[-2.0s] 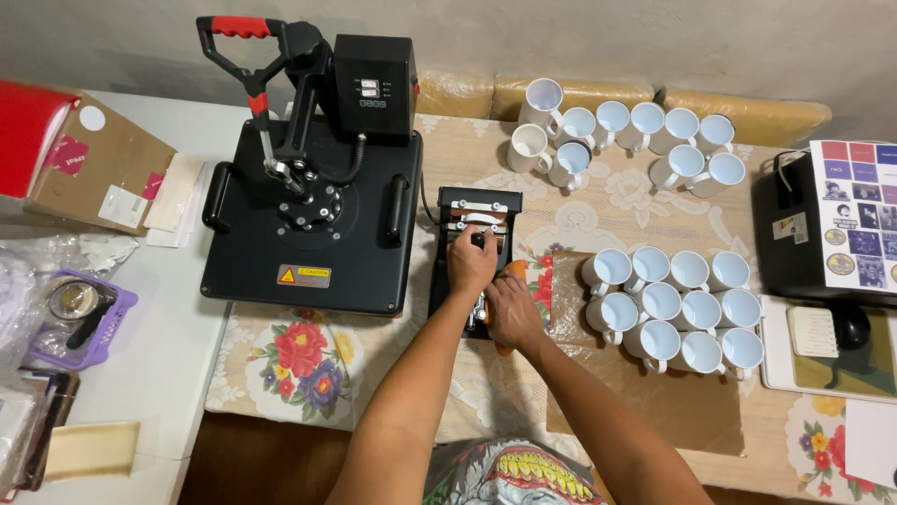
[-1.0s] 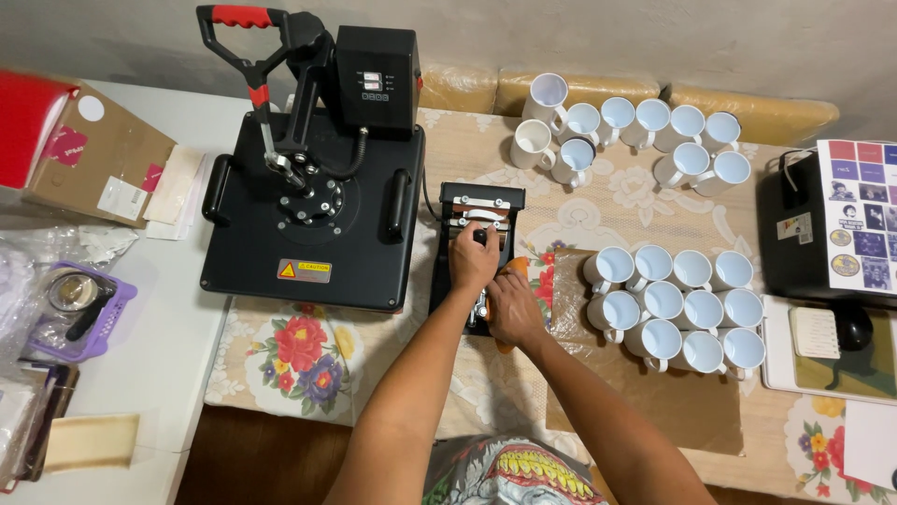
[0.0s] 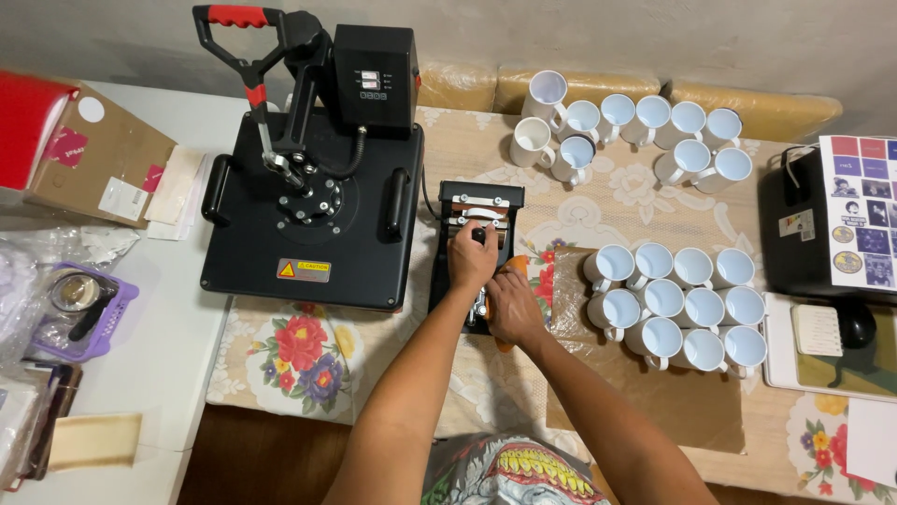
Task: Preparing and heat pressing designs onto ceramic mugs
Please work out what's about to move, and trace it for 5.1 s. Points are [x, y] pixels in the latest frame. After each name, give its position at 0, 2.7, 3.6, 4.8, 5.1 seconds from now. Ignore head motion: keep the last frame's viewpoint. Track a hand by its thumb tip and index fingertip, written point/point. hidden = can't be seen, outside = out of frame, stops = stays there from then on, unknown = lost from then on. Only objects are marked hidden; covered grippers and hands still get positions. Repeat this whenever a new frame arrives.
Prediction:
right hand: [490, 311]/[488, 292] [616, 401]/[624, 395] outside [493, 310]/[495, 290] [489, 319]/[494, 288]

